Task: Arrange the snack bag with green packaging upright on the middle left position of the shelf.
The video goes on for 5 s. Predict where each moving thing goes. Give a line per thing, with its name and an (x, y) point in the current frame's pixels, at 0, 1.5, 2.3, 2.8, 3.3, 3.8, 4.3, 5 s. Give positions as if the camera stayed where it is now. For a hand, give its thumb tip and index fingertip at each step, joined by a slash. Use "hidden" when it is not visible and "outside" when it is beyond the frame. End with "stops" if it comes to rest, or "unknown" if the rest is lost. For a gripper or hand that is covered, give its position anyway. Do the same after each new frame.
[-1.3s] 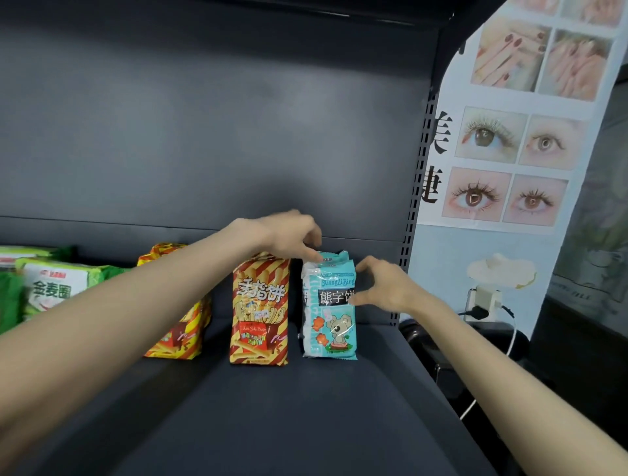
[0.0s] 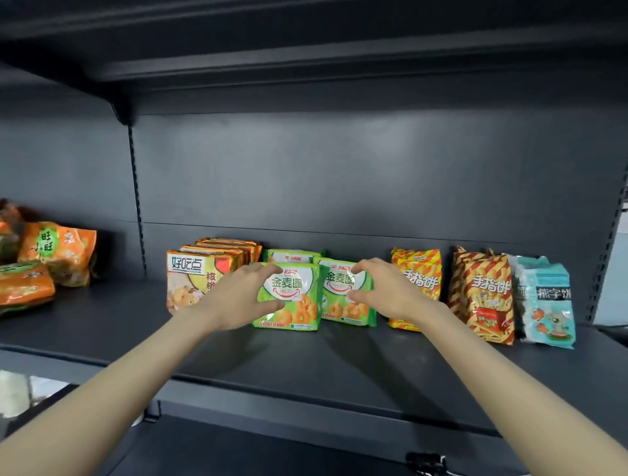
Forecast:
light green ring biscuit pack: (346, 292) (321, 270) (306, 264) (311, 262) stops
left hand: (287, 300)/(283, 264) (283, 295)/(285, 251) (274, 296)/(282, 255) (277, 294)/(280, 251) (276, 307)/(250, 250) (276, 306)/(252, 250) (254, 285)/(256, 249) (159, 258)/(161, 218)
right hand: (348, 289)/(349, 266) (320, 249)/(316, 262) (296, 286)/(300, 251) (295, 286)/(314, 244) (299, 296)/(313, 256) (297, 293)/(312, 255) (304, 285)/(315, 253) (209, 251)/(220, 222)

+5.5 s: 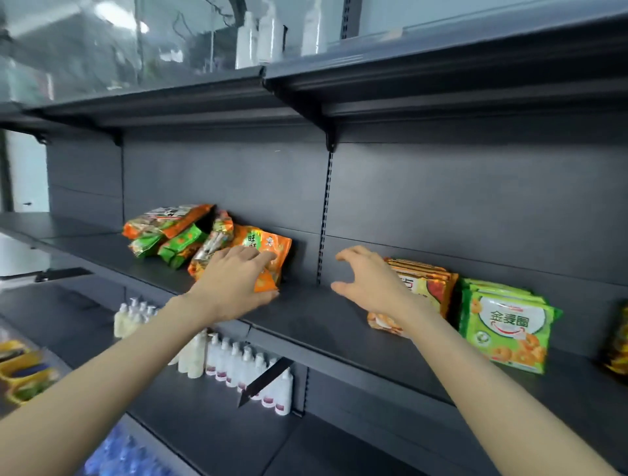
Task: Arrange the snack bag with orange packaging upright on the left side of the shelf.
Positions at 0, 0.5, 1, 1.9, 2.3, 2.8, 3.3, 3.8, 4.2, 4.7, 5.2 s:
orange Want Want snack bag: (257, 280) (257, 280) (228, 282) (238, 280) (243, 271) (245, 262) (248, 264) (251, 263) (249, 262) stops
orange Want Want snack bag: (263, 247) (263, 247) (263, 247) (263, 247) (263, 247) (260, 235) (265, 236) stops
left hand: (282, 286)/(279, 248) (168, 284)/(172, 255) (189, 262)/(187, 251) (192, 263)/(199, 259) (200, 268)/(206, 244) (211, 264)/(208, 250) (209, 259)/(226, 246) (215, 262)/(229, 249) (216, 260)/(227, 260) (222, 260)/(212, 257) (222, 261)/(221, 255)
right hand: (332, 278)/(333, 250) (220, 282)/(233, 260) (225, 261)/(249, 252) (216, 261)/(233, 249) (221, 255)/(240, 239) (234, 253)/(251, 226) (239, 256)/(264, 247) (250, 259)/(273, 245) (241, 258)/(284, 235) (246, 258)/(283, 231) (250, 259)/(274, 233)

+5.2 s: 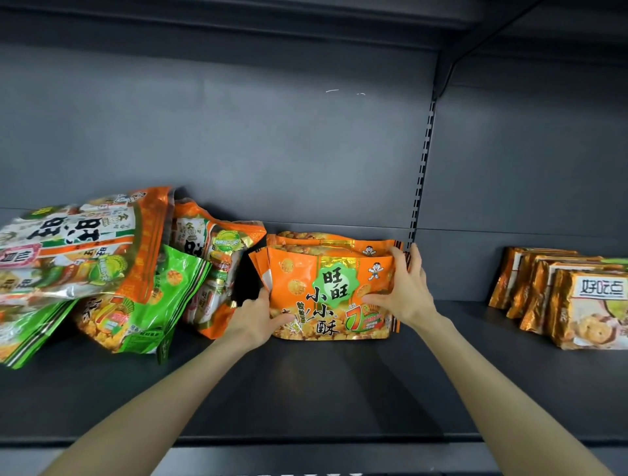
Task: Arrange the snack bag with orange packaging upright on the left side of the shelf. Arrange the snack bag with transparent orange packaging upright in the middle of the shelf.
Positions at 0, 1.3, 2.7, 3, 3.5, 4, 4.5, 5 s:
orange Want Want snack bag: (336, 243) (363, 245) stops
transparent orange rice cracker bag: (80, 247) (118, 242) (154, 223) (190, 233) (229, 250) (247, 268) (311, 272) (286, 284)
green Want Want snack bag: (142, 306) (142, 306) (142, 306) (142, 306) (142, 306) (142, 306) (140, 294) (118, 291)
left hand: (296, 312)/(269, 297) (101, 280)/(81, 224) outside (32, 295)/(29, 252) (27, 294)/(40, 244) (79, 297)/(94, 274) (167, 301)/(178, 239) (125, 283)/(146, 239)
right hand: (359, 298)/(388, 243) (204, 266)/(214, 231) (71, 220)/(140, 202) (72, 245)/(113, 233) (127, 256)/(181, 239) (151, 291)/(198, 270) (247, 287)/(275, 260) (217, 300)/(257, 267)

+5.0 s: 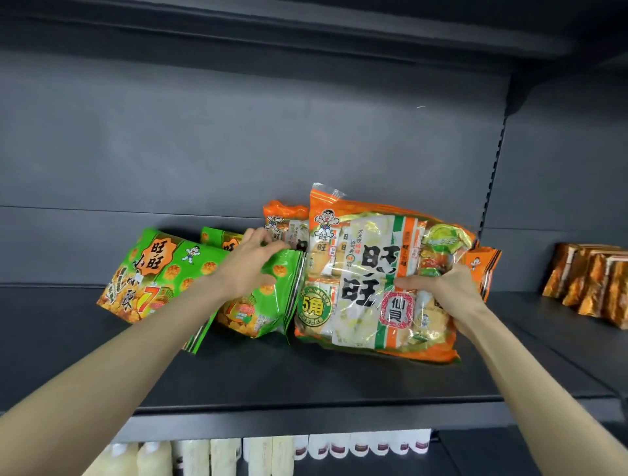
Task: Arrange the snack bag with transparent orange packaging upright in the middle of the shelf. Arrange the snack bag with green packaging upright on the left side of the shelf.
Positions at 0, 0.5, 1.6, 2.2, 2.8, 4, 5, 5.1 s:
transparent orange rice cracker bag: (381, 278) (313, 272) (307, 274) (299, 272) (288, 269) (291, 260) (286, 259) (286, 259)
transparent orange rice cracker bag: (287, 226) hidden hidden hidden (288, 206) (191, 221) stops
green Want Want snack bag: (162, 285) (162, 285) (162, 285) (162, 285) (162, 285) (162, 285) (139, 298) (135, 299)
green Want Want snack bag: (253, 285) (209, 275) (209, 268) (209, 268) (209, 268) (209, 268) (131, 231) (111, 231)
left hand: (278, 276)/(291, 239) (264, 269)/(240, 247) (281, 244)/(268, 224) (262, 252)/(258, 214) (261, 251)/(255, 215) (229, 214)/(228, 187) (60, 289)/(82, 242) (42, 282)/(77, 235)
right hand: (392, 287)/(407, 261) (321, 274)/(342, 255) (330, 262)/(353, 219) (327, 256)/(331, 217) (316, 270)/(324, 203) (276, 220)/(280, 199) (120, 261)/(160, 236) (122, 264)/(149, 243)

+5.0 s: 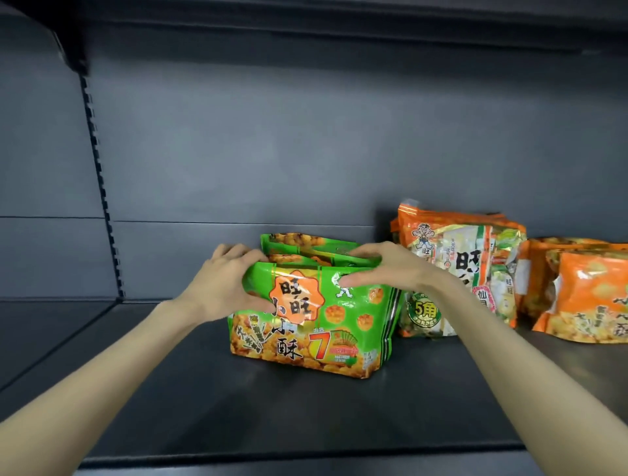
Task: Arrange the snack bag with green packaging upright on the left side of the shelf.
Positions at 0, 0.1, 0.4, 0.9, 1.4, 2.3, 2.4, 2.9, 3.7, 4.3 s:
green Want Want snack bag: (309, 316) (308, 317) (303, 309) (291, 298) (290, 298) (288, 295) (289, 295) (296, 299) (296, 299) (286, 298)
green Want Want snack bag: (319, 247) (303, 248) (294, 244) (283, 240) (288, 239) (287, 239) (286, 239) (295, 243) (295, 243) (281, 240)
left hand: (280, 313)/(269, 260) (273, 307)/(266, 253) (262, 304)/(220, 228) (259, 313)/(226, 257) (256, 329)/(235, 285) (249, 318)/(222, 266) (247, 317)/(218, 267) (261, 283)/(241, 255) (291, 324)/(271, 256) (254, 311)/(215, 247)
right hand: (338, 282)/(344, 251) (338, 284)/(337, 259) (339, 287)/(337, 246) (339, 292)/(335, 232) (325, 302)/(370, 234) (336, 293)/(348, 240) (340, 291)/(350, 239) (371, 282)/(373, 242) (382, 306)/(377, 248) (329, 300)/(355, 244)

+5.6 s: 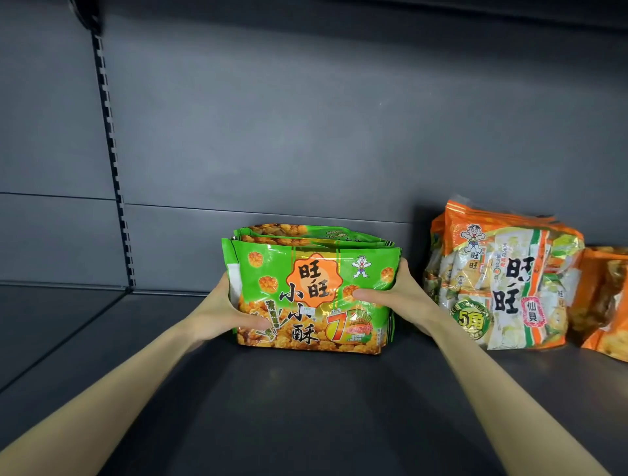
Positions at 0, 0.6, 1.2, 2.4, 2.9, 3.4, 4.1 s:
green Want Want snack bag: (310, 296) (248, 293) (210, 290) (199, 289) stops
green Want Want snack bag: (309, 233) (248, 228) (212, 226) (199, 225) stops
left hand: (274, 330)/(262, 274) (201, 328)/(201, 273) (145, 331)/(171, 277) (139, 327)/(155, 275) (143, 326)/(157, 281) (143, 327)/(149, 281) (140, 349)/(129, 338)
right hand: (354, 297)/(379, 257) (291, 292)/(327, 252) (247, 291)/(292, 252) (248, 292)/(279, 257) (245, 290)/(277, 258) (243, 291)/(284, 259) (286, 308)/(309, 271)

